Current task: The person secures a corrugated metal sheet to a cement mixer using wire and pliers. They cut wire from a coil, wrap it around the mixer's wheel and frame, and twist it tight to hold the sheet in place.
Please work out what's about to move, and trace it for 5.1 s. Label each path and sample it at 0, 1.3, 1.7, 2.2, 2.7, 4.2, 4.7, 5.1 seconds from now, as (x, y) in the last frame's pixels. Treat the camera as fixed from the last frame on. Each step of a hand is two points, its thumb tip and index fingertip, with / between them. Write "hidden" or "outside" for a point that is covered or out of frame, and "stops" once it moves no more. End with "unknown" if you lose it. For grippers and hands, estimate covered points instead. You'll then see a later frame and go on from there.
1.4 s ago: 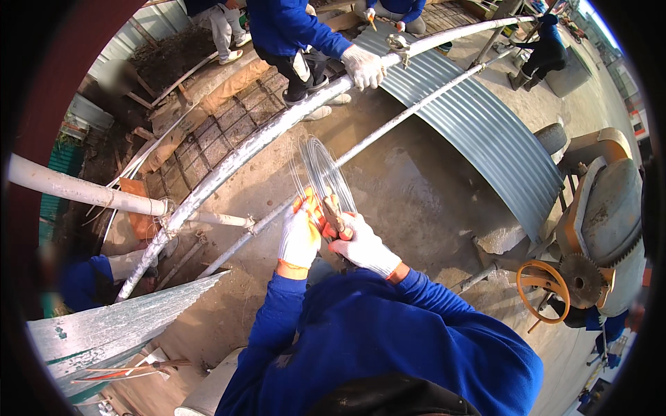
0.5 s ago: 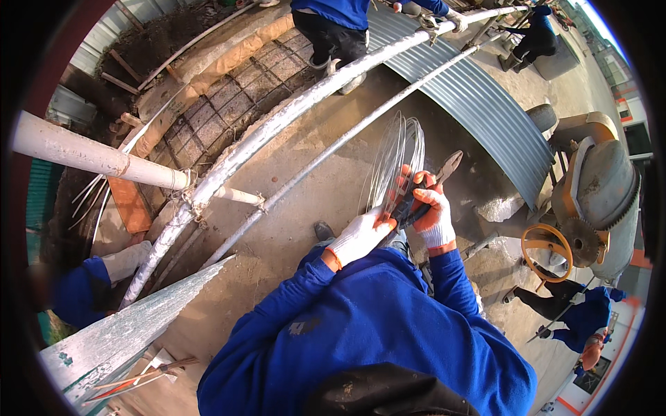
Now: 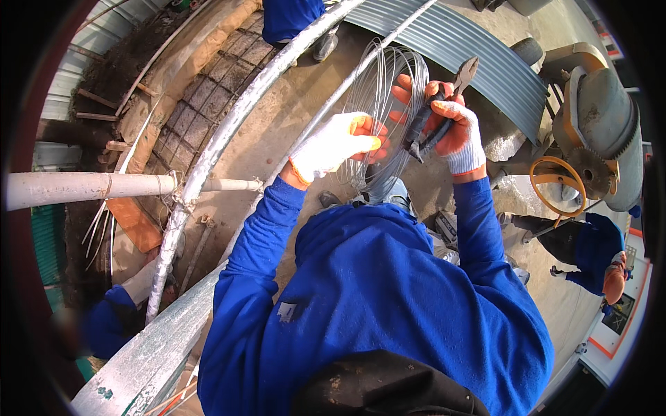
coil of silver wire: (385, 114) (398, 118) (391, 108) (392, 119) (370, 112) (394, 125) (395, 140) (405, 148)
pliers: (443, 106) (430, 117) (432, 112) (456, 115) (398, 167) (437, 134) (457, 142) (467, 151)
left hand: (377, 142)/(382, 135) (394, 156)/(394, 149) (393, 173)/(398, 158) (385, 149)/(389, 148) (385, 139)/(389, 136) (384, 122)/(388, 122) (358, 110)/(362, 97) (365, 154)/(371, 149)
right hand: (440, 105)/(440, 92) (416, 123)/(418, 113) (418, 118)/(416, 107) (448, 112)/(453, 104) (386, 189)/(395, 183) (431, 141)/(419, 138) (461, 140)/(452, 137) (475, 154)/(465, 153)

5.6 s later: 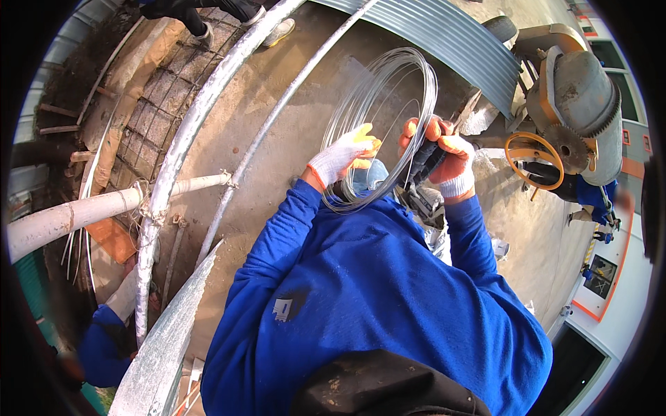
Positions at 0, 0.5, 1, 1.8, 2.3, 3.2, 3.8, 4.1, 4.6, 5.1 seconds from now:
coil of silver wire: (380, 127) (380, 127) (372, 130) (388, 155) (385, 155) (383, 137) (394, 140) (388, 132) (377, 129) (367, 134)
pliers: (442, 140) (446, 140) (440, 137) (480, 164) (454, 166) (452, 158) (456, 120) (450, 109) (421, 107) (404, 104)
left hand: (373, 143)/(368, 129) (329, 130)/(338, 123) (358, 159)/(364, 155) (372, 182)/(376, 181) (368, 184)/(376, 183) (289, 128)/(290, 124) (331, 173)/(337, 166) (344, 185)/(343, 167) (339, 175)/(325, 136) (297, 19)/(315, 24)
right hand: (447, 141)/(437, 138) (448, 143)/(433, 145) (447, 135)/(429, 135) (477, 160)/(465, 160) (467, 148)/(459, 149) (474, 138)/(464, 139) (478, 105)/(469, 100) (470, 96)/(460, 90) (420, 96)/(420, 88) (387, 98)/(399, 99)

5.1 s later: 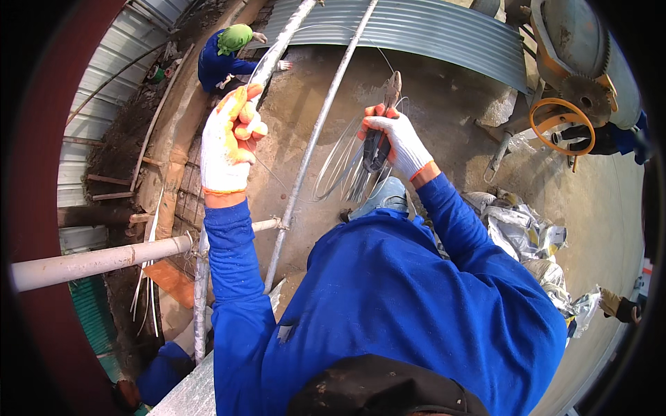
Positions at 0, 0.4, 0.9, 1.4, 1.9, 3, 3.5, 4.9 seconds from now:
coil of silver wire: (359, 156) (357, 143) (377, 111) (402, 97) (382, 109) (361, 90) (346, 106) (376, 156)
pliers: (384, 118) (361, 101) (394, 68) (398, 64) (384, 84) (401, 98) (391, 114) (388, 183)
left hand: (245, 93)/(264, 88) (309, 142)/(317, 139) (331, 141)/(331, 126) (348, 48)/(330, 23) (312, 35)/(304, 21) (280, 257)/(271, 238) (297, 105)/(288, 104) (339, 187)/(342, 187)
right hand: (366, 119)/(378, 115) (346, 102)/(353, 99) (377, 67)/(382, 67) (385, 64)/(390, 63) (371, 88)/(376, 85) (408, 102)/(401, 100) (405, 109)/(394, 107) (388, 177)/(386, 174)

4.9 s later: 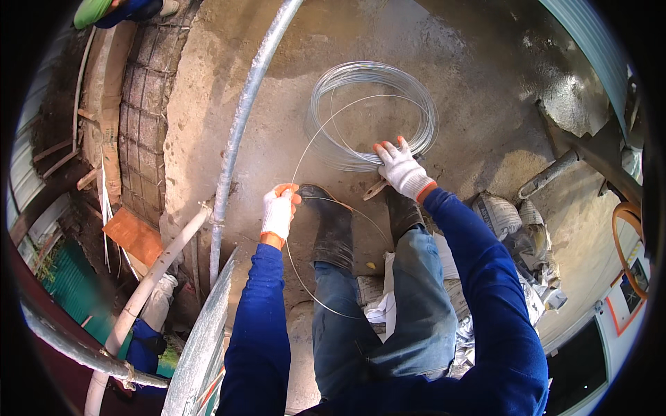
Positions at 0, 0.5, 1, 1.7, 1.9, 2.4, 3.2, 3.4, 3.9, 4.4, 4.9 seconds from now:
coil of silver wire: (373, 114) (369, 128) stops
pliers: (382, 184) (365, 194) (354, 200) (352, 192) (353, 194) (353, 197) (362, 193) (360, 195) (368, 188) (346, 278) (353, 343)
cut length of wire: hidden hidden hidden hidden hidden hidden hidden hidden (353, 292) (319, 210) (253, 320)
left hand: (292, 189)/(298, 187) (316, 194)/(322, 192) (325, 187)/(332, 187) (331, 187)/(338, 188) (331, 189)/(338, 190) (335, 192)/(340, 192) (332, 195)/(338, 195) (332, 192)/(339, 192) (337, 204)/(344, 209) (240, 225)/(252, 219) (175, 240)/(181, 239)
right hand: (385, 174)/(383, 164) (367, 210)/(363, 206) (350, 211)/(345, 210) (347, 205)/(346, 204) (350, 208)/(346, 205) (351, 214)/(354, 217) (363, 210)/(362, 204) (363, 212)/(362, 208) (371, 199)/(374, 190) (355, 295)/(351, 285) (368, 352)/(366, 342)

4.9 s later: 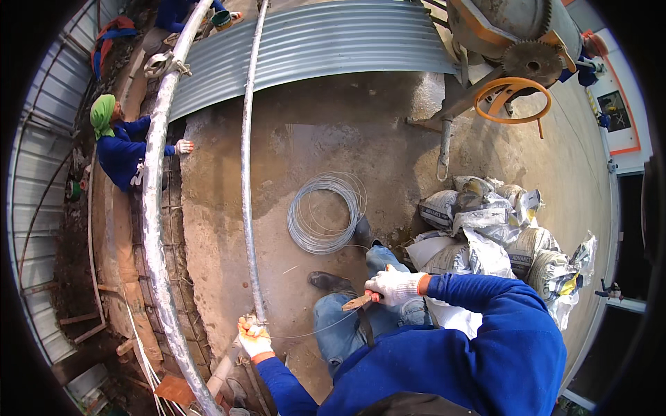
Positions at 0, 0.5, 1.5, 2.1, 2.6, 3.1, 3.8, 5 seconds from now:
pliers: (366, 300) (434, 307) (502, 247) (489, 159) (481, 93) (489, 108) (512, 150) (543, 174)
cut length of wire: (307, 334) (415, 178) (503, 105) (455, 50) (434, 23) (463, 31) (522, 69) (573, 137)
left hand: (237, 321)/(240, 316) (317, 221)/(328, 212) (437, 74)/(441, 66) (394, 1)/outside outside outside outside (591, 111)/(600, 103)
right hand: (379, 300)/(373, 295) (444, 298)/(446, 293) (504, 240)/(508, 222) (490, 166)/(484, 151) (480, 102)/(470, 95) (495, 111)/(495, 106) (504, 144)/(512, 140) (541, 176)/(546, 177)

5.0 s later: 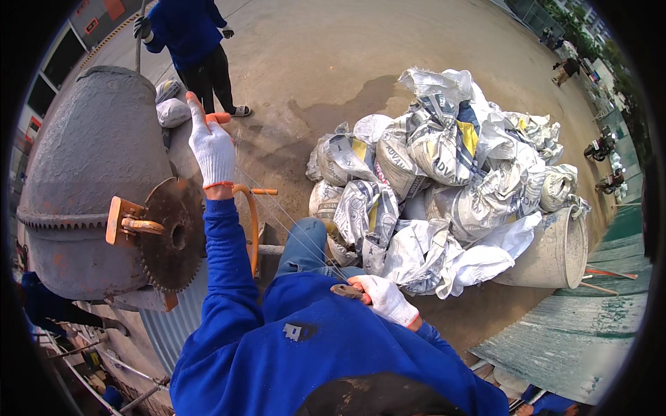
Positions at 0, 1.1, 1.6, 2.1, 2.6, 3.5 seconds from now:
pliers: (353, 293) (303, 146) (260, 132) (293, 95) (319, 64) (314, 5)
cut length of wire: (286, 229) (273, 149) (230, 143) (266, 85) (285, 54) (286, 13)
left hand: (211, 121)/(186, 92) (255, 146)/(233, 151) (258, 147)/(255, 149) (283, 101)/(278, 95) (305, 72)/(308, 69) (307, 13)/(310, 13)
right hand: (355, 297)/(353, 280) (310, 151)/(311, 149) (261, 139)/(263, 142) (288, 100)/(289, 103) (314, 64)/(311, 69) (316, 6)/(318, 8)

